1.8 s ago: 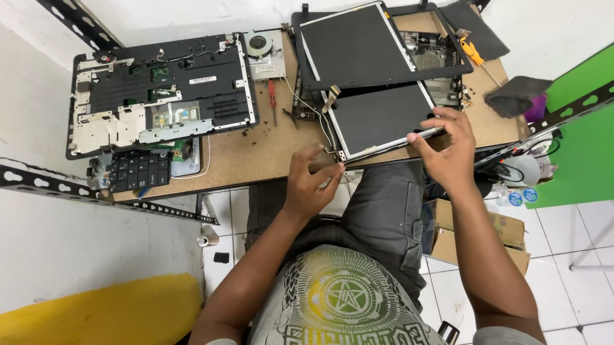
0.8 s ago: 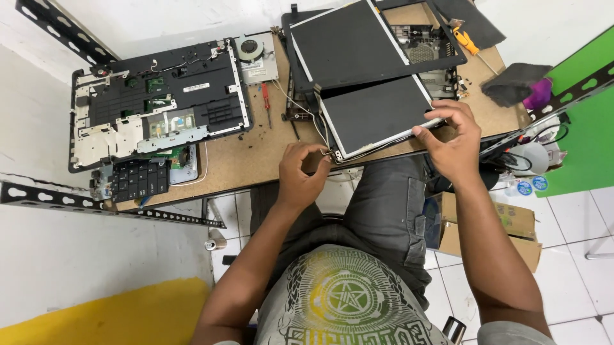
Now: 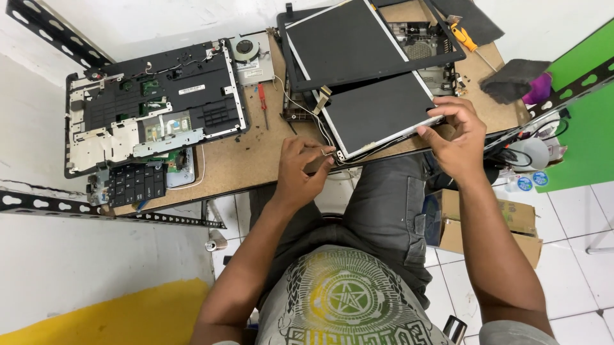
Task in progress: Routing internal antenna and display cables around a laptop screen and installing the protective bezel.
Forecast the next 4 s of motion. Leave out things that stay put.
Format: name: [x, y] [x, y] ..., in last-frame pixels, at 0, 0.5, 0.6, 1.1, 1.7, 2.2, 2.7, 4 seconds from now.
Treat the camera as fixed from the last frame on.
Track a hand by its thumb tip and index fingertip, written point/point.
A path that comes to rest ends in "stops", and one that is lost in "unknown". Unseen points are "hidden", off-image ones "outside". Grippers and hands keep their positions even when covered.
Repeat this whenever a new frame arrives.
left hand: [332, 158]/[334, 151] [332, 154]/[337, 149] [330, 155]/[337, 147] [330, 158]/[335, 146] [323, 154]/[334, 151] [325, 154]/[333, 142] [325, 150]/[330, 147] [345, 164]/[343, 164]

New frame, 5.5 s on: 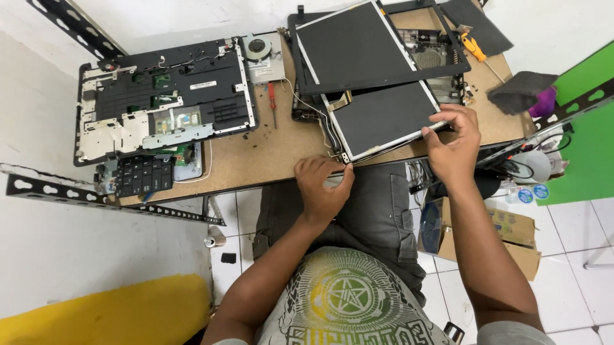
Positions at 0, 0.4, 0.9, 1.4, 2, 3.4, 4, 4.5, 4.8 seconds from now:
laptop LCD panel with silver edges: [369, 78] [368, 77] [367, 77] [366, 79] [367, 80] [358, 77] [359, 71] [362, 67] [364, 62]
left hand: [349, 163]/[347, 169] [344, 164]/[337, 170] [343, 164]/[328, 155] [344, 164]/[328, 153] [339, 163]/[332, 157] [339, 166]/[331, 156] [324, 152]/[323, 147] [327, 139]/[317, 139] [334, 138]/[321, 141]
right hand: [427, 128]/[434, 121] [423, 129]/[431, 124] [423, 130]/[422, 125] [459, 122]/[461, 118] [381, 151]/[383, 151] [362, 154]/[358, 147] [362, 157]/[343, 161] [361, 154]/[340, 159] [365, 147]/[342, 151]

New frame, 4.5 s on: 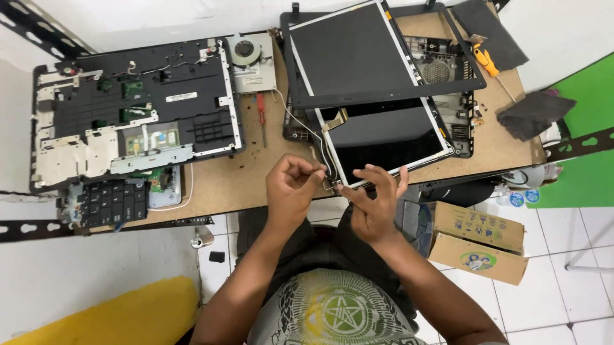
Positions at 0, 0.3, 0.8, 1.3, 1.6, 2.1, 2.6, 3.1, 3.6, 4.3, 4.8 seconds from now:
laptop LCD panel with silver edges: [365, 90] [367, 85] [368, 81] [365, 81] [364, 81] [367, 83] [362, 87] [358, 94] [358, 100] [357, 102] [351, 104]
display cable with gold connector: [331, 124] [337, 119] [338, 115] [336, 116] [336, 117] [337, 117] [335, 119] [335, 122] [331, 122] [310, 113] [309, 113]
left hand: [323, 170]/[312, 170] [330, 171]/[316, 174] [317, 165]/[308, 173] [324, 169]/[311, 171] [325, 168]/[311, 173] [324, 166]/[317, 168] [337, 174]/[322, 171] [331, 131]/[328, 125] [327, 130]/[322, 132] [319, 125]/[315, 129] [315, 121]/[316, 123]
right hand: [360, 188]/[336, 191] [365, 182]/[339, 185] [367, 175]/[341, 179] [365, 173]/[340, 178] [366, 172]/[340, 177] [367, 174]/[343, 181] [363, 180]/[340, 187] [363, 175]/[353, 176] [345, 160]/[344, 150] [365, 164]/[364, 162] [358, 169]/[358, 169]

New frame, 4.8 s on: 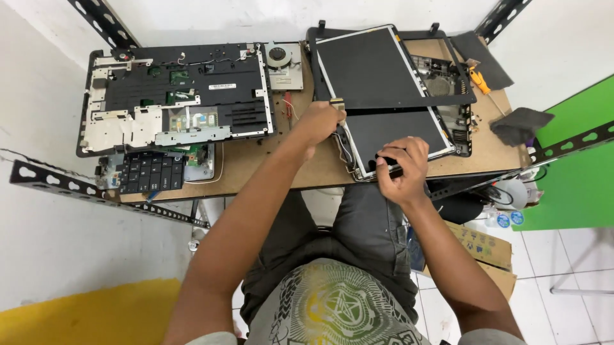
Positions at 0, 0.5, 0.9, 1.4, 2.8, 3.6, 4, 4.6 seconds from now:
black plastic screen bezel: [386, 68] [386, 68] [386, 68] [386, 68] [385, 45] outside outside outside
display cable with gold connector: [338, 107] [358, 102] [340, 107] [375, 139] [371, 148] [372, 153] [369, 148] [370, 144]
black laptop lid cover: hidden hidden hidden hidden [309, 106] [304, 106] [303, 102] [308, 91]
left hand: [343, 113]/[341, 118] [359, 110]/[357, 112] [344, 117]/[337, 121] [372, 149]/[368, 149] [372, 151]/[368, 159] [370, 157]/[367, 162] [369, 155]/[364, 161] [371, 152]/[366, 157]
right hand: [380, 155]/[379, 156] [385, 158]/[383, 157] [391, 174]/[384, 162] [420, 171]/[414, 172] [443, 60]/[438, 49] outside outside outside

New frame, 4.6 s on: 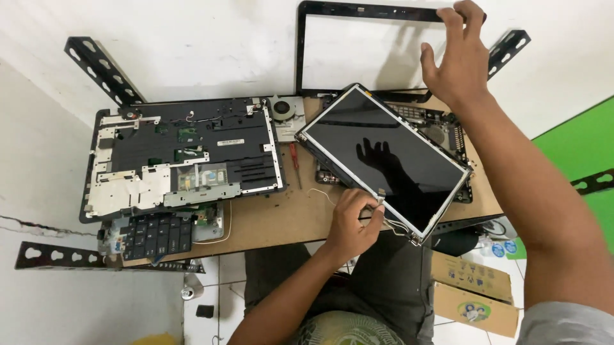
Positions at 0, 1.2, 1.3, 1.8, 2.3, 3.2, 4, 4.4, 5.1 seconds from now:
laptop LCD panel with silver edges: [386, 158] [393, 153] [392, 152] [385, 146] [381, 143] [372, 122] [383, 119] stops
black plastic screen bezel: [384, 52] [386, 87] stops
display cable with gold connector: [380, 199] [376, 194] [376, 194] [372, 196] [370, 195] [395, 168] [419, 160] [419, 154] [421, 153]
black laptop lid cover: [328, 163] [353, 180] stops
left hand: [382, 207]/[377, 212] [375, 204]/[371, 205] [375, 203]/[372, 207] [374, 201]/[369, 207] [373, 202]/[368, 209] [396, 169]/[399, 169] [418, 151]/[423, 163] [421, 145]/[423, 144] [423, 144]/[424, 139]
right hand: [425, 44]/[440, 15] [399, 216]/[395, 203] [398, 217]/[399, 207] [402, 206]/[391, 190] [406, 202]/[394, 184] [446, 169]/[434, 151] [458, 155]/[446, 135] stops

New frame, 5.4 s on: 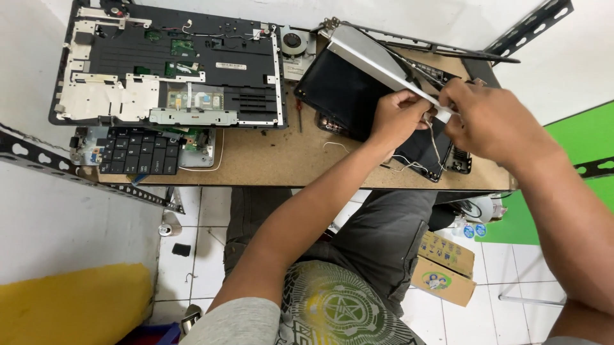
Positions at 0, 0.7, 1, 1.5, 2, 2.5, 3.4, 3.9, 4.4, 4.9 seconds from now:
laptop LCD panel with silver edges: [389, 69] [396, 86] [401, 87] [399, 99] [426, 102] [400, 101] [394, 96] [415, 74] [419, 82] [418, 85]
black plastic screen bezel: [417, 46] [400, 58] [408, 43] [395, 38] [269, 34] [168, 65] [169, 70] stops
display cable with gold connector: [429, 116] [417, 133] [418, 138] [419, 153] [418, 153] [416, 153] [422, 148] [429, 130] [439, 129] [438, 124]
left hand: [433, 101]/[432, 104] [418, 121]/[416, 115] [420, 128]/[421, 124] [421, 145]/[423, 144] [415, 143]/[420, 138] [420, 144]/[420, 140] [420, 136]/[425, 141] [437, 119]/[437, 121] [445, 115]/[446, 120] [444, 114]/[444, 117]
right hand: [457, 124]/[448, 105] [408, 75]/[406, 64] [419, 42]/[424, 57] [414, 42]/[420, 54] [314, 71]/[308, 66] [157, 132]/[174, 90] [457, 157]/[442, 134] [488, 123]/[473, 106] [495, 126]/[474, 111] [496, 130]/[474, 114]

